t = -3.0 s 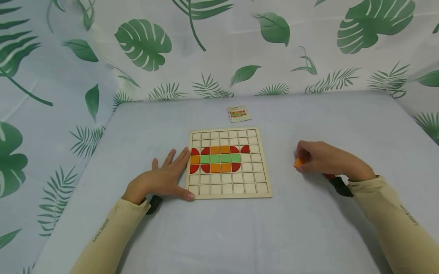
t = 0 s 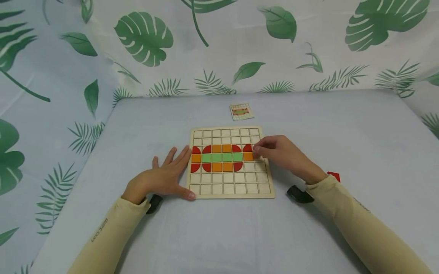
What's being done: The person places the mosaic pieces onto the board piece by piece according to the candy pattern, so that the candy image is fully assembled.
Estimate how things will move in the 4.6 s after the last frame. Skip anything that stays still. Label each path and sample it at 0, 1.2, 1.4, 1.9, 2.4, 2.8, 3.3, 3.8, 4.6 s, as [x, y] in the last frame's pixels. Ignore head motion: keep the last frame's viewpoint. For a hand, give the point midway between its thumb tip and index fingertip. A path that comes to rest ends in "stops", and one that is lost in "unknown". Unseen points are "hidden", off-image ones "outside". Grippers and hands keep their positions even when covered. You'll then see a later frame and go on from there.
red quarter-circle mosaic tile: [334, 177] [334, 177] [330, 174] [323, 162] [314, 157] [303, 154] [274, 162] [251, 164] hidden
right hand: [260, 151] [331, 164] [331, 162] [328, 164] [321, 158] [309, 155] [281, 161] [261, 163] unknown

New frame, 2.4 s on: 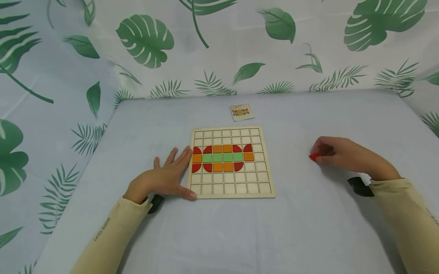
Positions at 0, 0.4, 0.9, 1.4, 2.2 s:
red quarter-circle mosaic tile: [314, 157] [303, 154] [274, 161] [252, 163] hidden
right hand: [322, 158] [309, 154] [282, 161] [261, 163] unknown

